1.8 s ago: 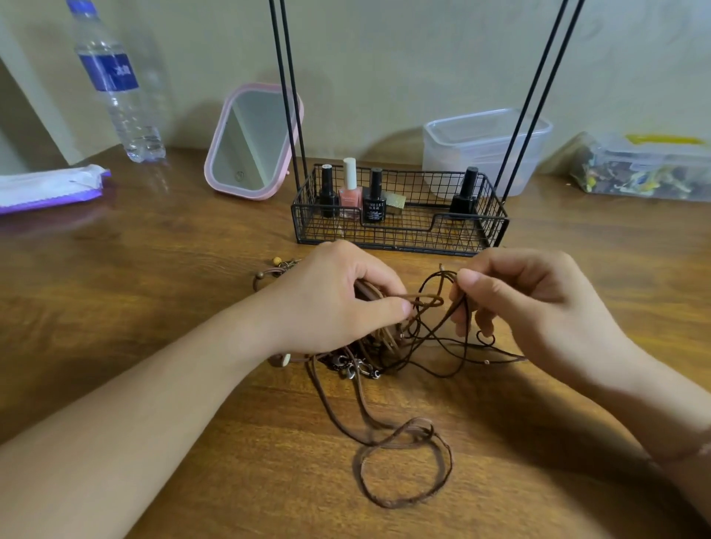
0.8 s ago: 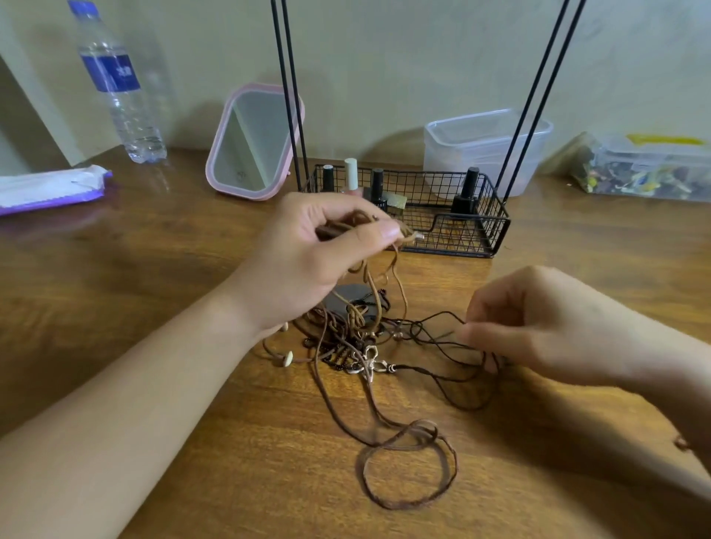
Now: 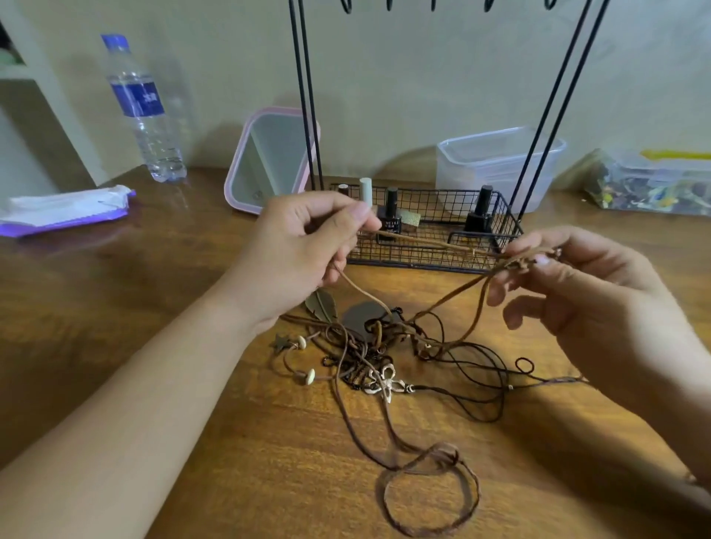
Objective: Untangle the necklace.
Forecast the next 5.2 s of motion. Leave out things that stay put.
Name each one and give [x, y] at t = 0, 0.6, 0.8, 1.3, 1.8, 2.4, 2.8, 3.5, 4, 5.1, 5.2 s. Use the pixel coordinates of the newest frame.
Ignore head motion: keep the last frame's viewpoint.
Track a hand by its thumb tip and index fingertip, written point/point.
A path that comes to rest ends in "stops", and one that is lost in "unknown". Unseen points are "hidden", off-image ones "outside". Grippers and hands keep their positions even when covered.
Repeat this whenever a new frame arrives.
tangled bunch of cord necklaces: [383, 345] [388, 347] [387, 348] [388, 352] [420, 367] [401, 355] [401, 355] [381, 346] [388, 339] [413, 361] [413, 361]
left hand: [364, 207]/[379, 225] [337, 187]/[352, 191] [340, 196]/[352, 197] [344, 217]/[356, 222] [448, 313]/[461, 313] [426, 273]/[432, 292] [434, 269]/[436, 288] [311, 161]/[333, 177] [324, 187]/[342, 202] [455, 286]/[456, 293] [457, 286]/[461, 295]
right hand: [538, 264]/[512, 255] [511, 294]/[492, 278] [508, 282]/[488, 280] [498, 318]/[480, 303] [467, 318]/[467, 307] [477, 303]/[479, 304] [464, 321]/[467, 324] [463, 333]/[461, 341] [552, 252]/[554, 242] [495, 302]/[481, 255] [486, 305]/[478, 265]

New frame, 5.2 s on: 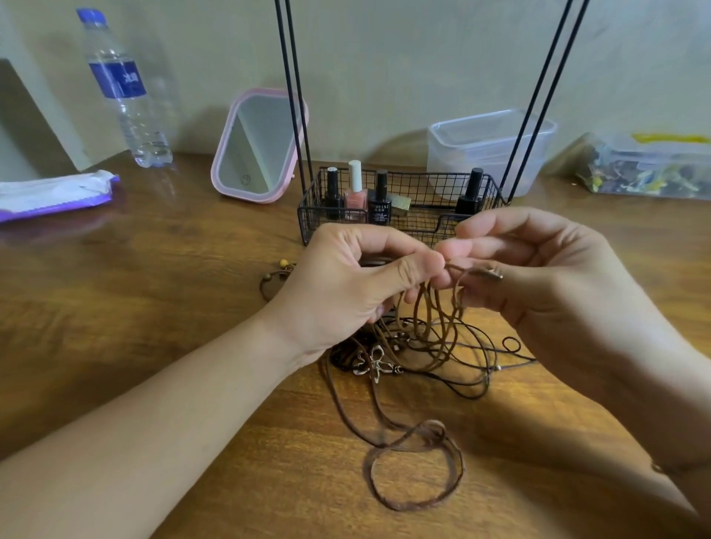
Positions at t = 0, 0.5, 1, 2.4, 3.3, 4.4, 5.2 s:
tangled bunch of cord necklaces: [400, 339] [400, 337] [414, 354] [369, 320] [376, 316] [409, 317] [405, 336]
left hand: [444, 263]/[448, 272] [438, 253]/[423, 256] [461, 311]/[463, 316] [285, 131]/[352, 145] [296, 183]/[325, 179] [404, 314]/[408, 191] [384, 280]/[398, 262]
right hand: [472, 280]/[464, 241] [454, 291]/[455, 242] [441, 255]/[437, 282] [605, 179]/[623, 145] [576, 250]/[560, 231] [497, 250]/[502, 259] [462, 302]/[444, 301]

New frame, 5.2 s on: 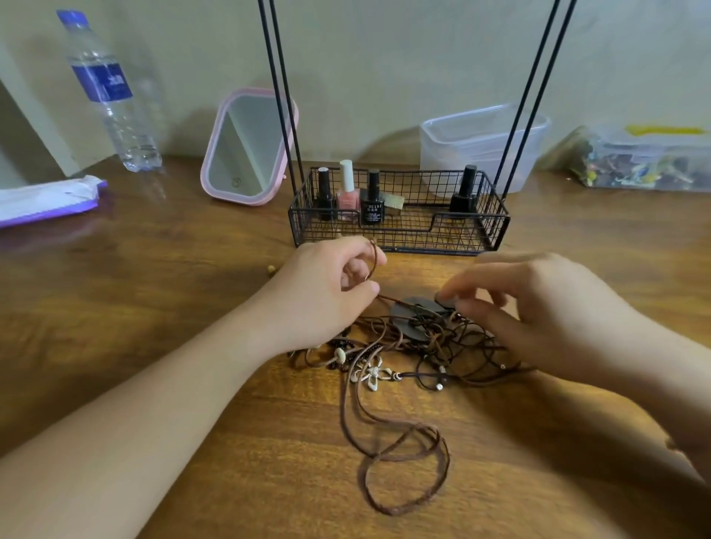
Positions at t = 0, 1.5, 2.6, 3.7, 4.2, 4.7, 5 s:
tangled bunch of cord necklaces: [400, 339] [417, 335] [401, 340] [418, 342] [432, 345] [425, 337] [428, 340]
left hand: [378, 281]/[392, 262] [426, 335]/[420, 320] [393, 315]/[409, 318] [428, 312]/[424, 293] [428, 325]/[441, 312] [418, 325]/[440, 241] [411, 335]/[450, 247]
right hand: [457, 303]/[439, 302] [443, 310]/[450, 319] [419, 322]/[418, 325] [463, 252]/[458, 254] unknown

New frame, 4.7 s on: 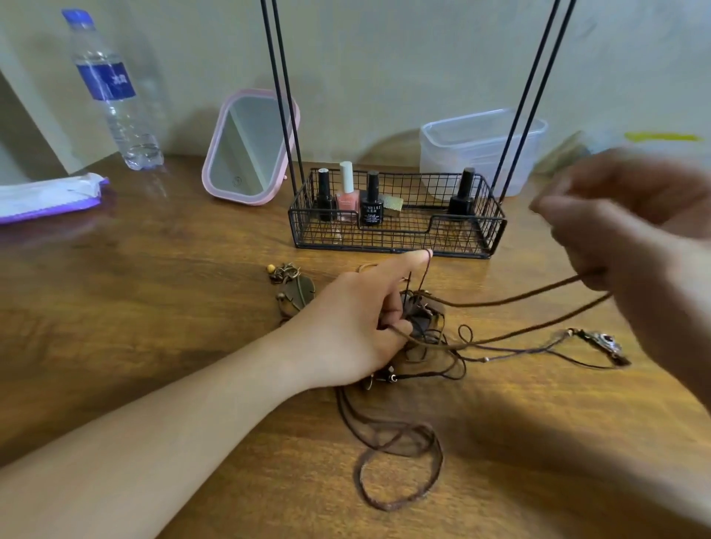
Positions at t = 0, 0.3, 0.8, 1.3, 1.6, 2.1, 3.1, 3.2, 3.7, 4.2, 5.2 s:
tangled bunch of cord necklaces: [420, 337] [423, 339] [419, 337] [429, 338] [428, 338] [405, 342] hidden hidden hidden [429, 332] [410, 332]
left hand: [414, 324]/[437, 242] [407, 335]/[446, 249] [416, 301]/[441, 269] [443, 349]/[450, 287] [424, 330]/[435, 317] [424, 292]/[433, 300] unknown
right hand: [541, 201]/[540, 220] [429, 296]/[438, 304] [436, 271]/[434, 282] [444, 261]/[444, 282] [456, 250]/[448, 277] [492, 227]/[497, 258] unknown

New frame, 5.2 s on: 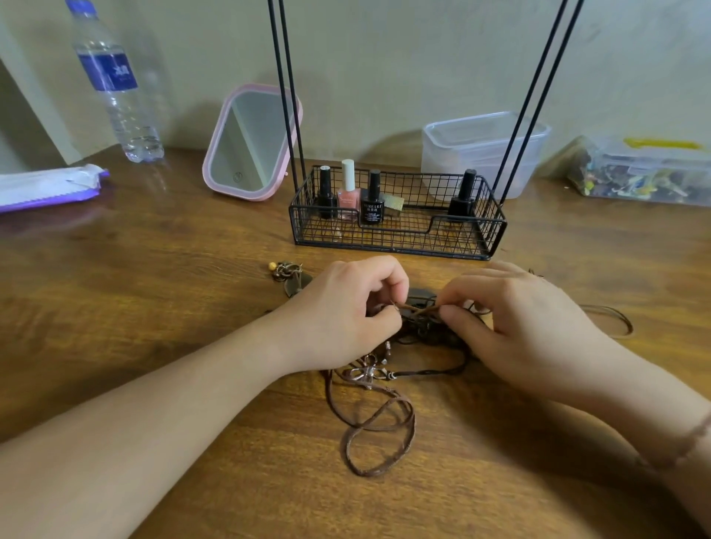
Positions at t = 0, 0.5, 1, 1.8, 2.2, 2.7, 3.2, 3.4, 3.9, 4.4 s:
tangled bunch of cord necklaces: [409, 331] [403, 343] [398, 338] [393, 338] [379, 344] [389, 339] [383, 337] [388, 341] [415, 351] [407, 345]
left hand: [398, 309]/[406, 307] [423, 305]/[414, 321] [407, 291]/[391, 314] [414, 257]/[408, 290] [393, 248]/[378, 275] [389, 244]/[376, 270] [385, 234]/[365, 265] [412, 255]/[385, 257] [452, 291]/[454, 270] [431, 278]/[430, 293]
right hand: [443, 307]/[433, 314] [436, 295]/[447, 335] [440, 321]/[438, 308] [412, 299]/[418, 309] [569, 215]/[525, 244] [573, 181]/[555, 211] [613, 168]/[549, 155] [571, 189]/[514, 159] [533, 207]/[482, 156] [529, 209]/[486, 166]

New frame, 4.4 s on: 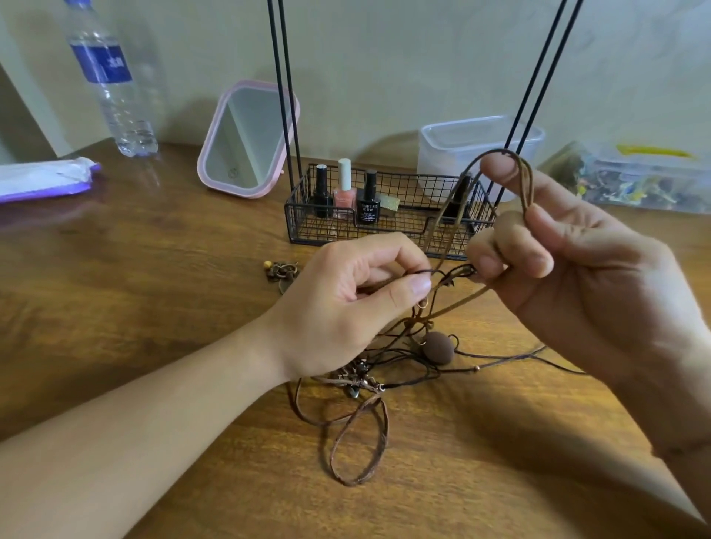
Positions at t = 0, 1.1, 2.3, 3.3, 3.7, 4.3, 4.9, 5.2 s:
tangled bunch of cord necklaces: [400, 345] [385, 343] [381, 332] [391, 345] [393, 341] [413, 347] [407, 337] [420, 340]
left hand: [425, 278]/[424, 294] [391, 242]/[398, 267] [368, 273]/[363, 221] [401, 299]/[409, 307] [407, 299]/[409, 305] [430, 314]/[434, 318] [399, 305]/[414, 327] [450, 310]/[422, 311]
right hand: [522, 212]/[481, 168] [454, 281]/[450, 275] [479, 285]/[507, 212] [446, 302]/[440, 306] [482, 238]/[468, 267] [491, 245]/[470, 280] [517, 215]/[496, 248] [529, 212]/[509, 245]

